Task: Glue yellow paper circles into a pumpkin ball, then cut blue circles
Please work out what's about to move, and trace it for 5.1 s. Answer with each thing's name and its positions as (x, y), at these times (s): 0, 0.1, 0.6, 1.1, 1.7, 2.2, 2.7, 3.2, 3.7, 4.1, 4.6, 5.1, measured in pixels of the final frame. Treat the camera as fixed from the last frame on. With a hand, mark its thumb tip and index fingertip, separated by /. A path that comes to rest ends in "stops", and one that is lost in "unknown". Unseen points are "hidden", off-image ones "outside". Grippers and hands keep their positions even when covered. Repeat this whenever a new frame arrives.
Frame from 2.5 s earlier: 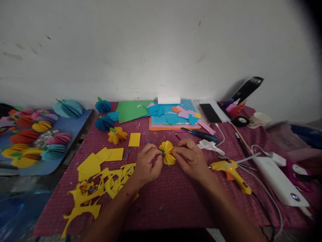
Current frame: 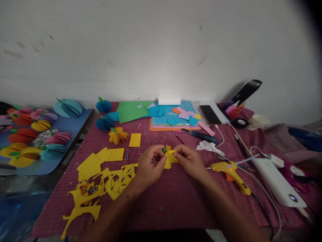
yellow paper pumpkin with green stem: (169, 157) (169, 157) (168, 159) (168, 165) (168, 167) (167, 164) (170, 169) (173, 168) (173, 166) (177, 169) stops
left hand: (164, 156)/(164, 148) (163, 156)/(164, 147) (162, 154)/(163, 147) (164, 159)/(165, 159) (166, 160)/(165, 162) (167, 162)/(167, 151) (165, 167)/(171, 157) (172, 178)/(172, 180) (174, 183)/(179, 180) (179, 183)/(180, 182) (182, 180)/(178, 177) (181, 178)/(178, 177)
right hand: (173, 153)/(175, 156) (173, 153)/(175, 156) (172, 153)/(174, 155) (171, 158)/(169, 160) (172, 158)/(167, 158) (171, 158)/(173, 160) (177, 170)/(175, 171) (177, 169)/(177, 168) (175, 163)/(176, 169) (184, 169)/(183, 175) (185, 171)/(184, 178) (186, 171)/(185, 176)

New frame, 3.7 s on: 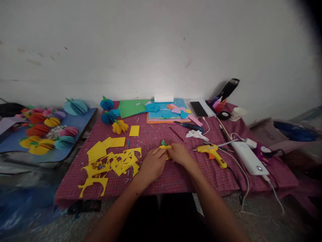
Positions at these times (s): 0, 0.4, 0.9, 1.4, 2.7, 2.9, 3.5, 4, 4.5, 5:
yellow hot glue gun: (211, 151) (211, 151) (211, 151) (211, 151) (209, 151) (209, 150) (206, 149) (191, 151) (188, 149) (188, 149)
left hand: (166, 160)/(170, 158) (170, 160)/(171, 161) (173, 159)/(170, 157) (172, 157)/(169, 157) stops
right hand: (168, 147)/(169, 153) (175, 151)/(174, 157) (176, 153)/(175, 158) (177, 153)/(175, 156) (209, 155)/(207, 150) unknown

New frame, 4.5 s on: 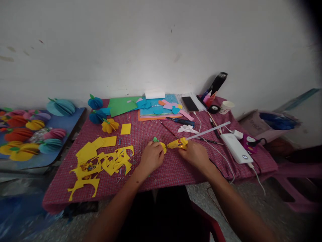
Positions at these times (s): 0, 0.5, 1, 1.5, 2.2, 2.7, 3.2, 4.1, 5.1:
yellow hot glue gun: (180, 144) (180, 144) (181, 146) (194, 146) (195, 146) (195, 145) (194, 146) (195, 145) (200, 145)
left hand: (163, 151)/(164, 154) (163, 151)/(163, 154) (163, 151)/(164, 153) (167, 156)/(164, 154) (165, 153)/(166, 152) (166, 153)/(165, 153) (166, 152)/(166, 152) (159, 151)/(158, 142) (158, 151)/(160, 143)
right hand: (181, 148)/(186, 146) (183, 149)/(187, 147) (184, 151)/(188, 149) (193, 152)/(195, 151) (192, 151)/(194, 155) (192, 151)/(194, 155) (192, 151)/(195, 155) (192, 150)/(195, 154) (191, 151)/(190, 149)

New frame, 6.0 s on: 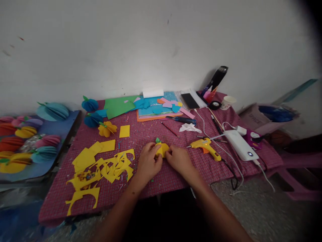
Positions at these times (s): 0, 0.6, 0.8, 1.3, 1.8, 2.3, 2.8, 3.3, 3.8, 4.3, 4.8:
left hand: (159, 155)/(162, 146) (160, 156)/(161, 144) (161, 155)/(162, 144) (161, 155)/(162, 144) (164, 157)/(163, 147) (161, 156)/(162, 147) (162, 156)/(165, 151) (165, 156)/(166, 152) (168, 156)/(168, 156) stops
right hand: (169, 151)/(169, 154) (168, 152)/(166, 155) (167, 151)/(164, 154) (167, 152)/(166, 156) (168, 151)/(167, 156) (167, 151)/(167, 156) (168, 156)/(168, 157) (175, 159)/(170, 155) (175, 160)/(171, 157) (212, 151)/(211, 146) (210, 151)/(210, 145)

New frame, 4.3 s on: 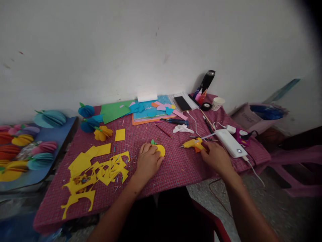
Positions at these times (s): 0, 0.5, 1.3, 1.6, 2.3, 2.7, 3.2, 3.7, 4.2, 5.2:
yellow hot glue gun: (197, 144) (199, 142) (179, 143) (178, 143) (177, 144) (177, 142) (177, 144) (182, 142) (179, 144) (197, 143)
right hand: (204, 150)/(203, 145) (202, 149)/(202, 144) (181, 149)/(185, 143) (181, 149)/(184, 143) (182, 149)/(185, 145) (181, 148)/(184, 144) (182, 149)/(184, 145) (183, 148)/(188, 146) (181, 149)/(185, 147) (193, 149)/(196, 151)

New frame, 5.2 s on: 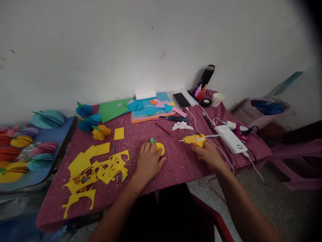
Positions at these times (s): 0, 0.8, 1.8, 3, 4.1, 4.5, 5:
yellow hot glue gun: (196, 140) (195, 140) (195, 140) (196, 140) (195, 141) (189, 140) (181, 140)
left hand: (165, 158)/(162, 153) (161, 152)/(162, 152) (162, 154)/(163, 147) (159, 153)/(157, 151) stops
right hand: (192, 146)/(195, 148) (191, 146)/(194, 148) (190, 146)/(194, 148) (191, 146)/(194, 149) (189, 147)/(193, 149) (184, 146)/(188, 149) (181, 146)/(186, 145)

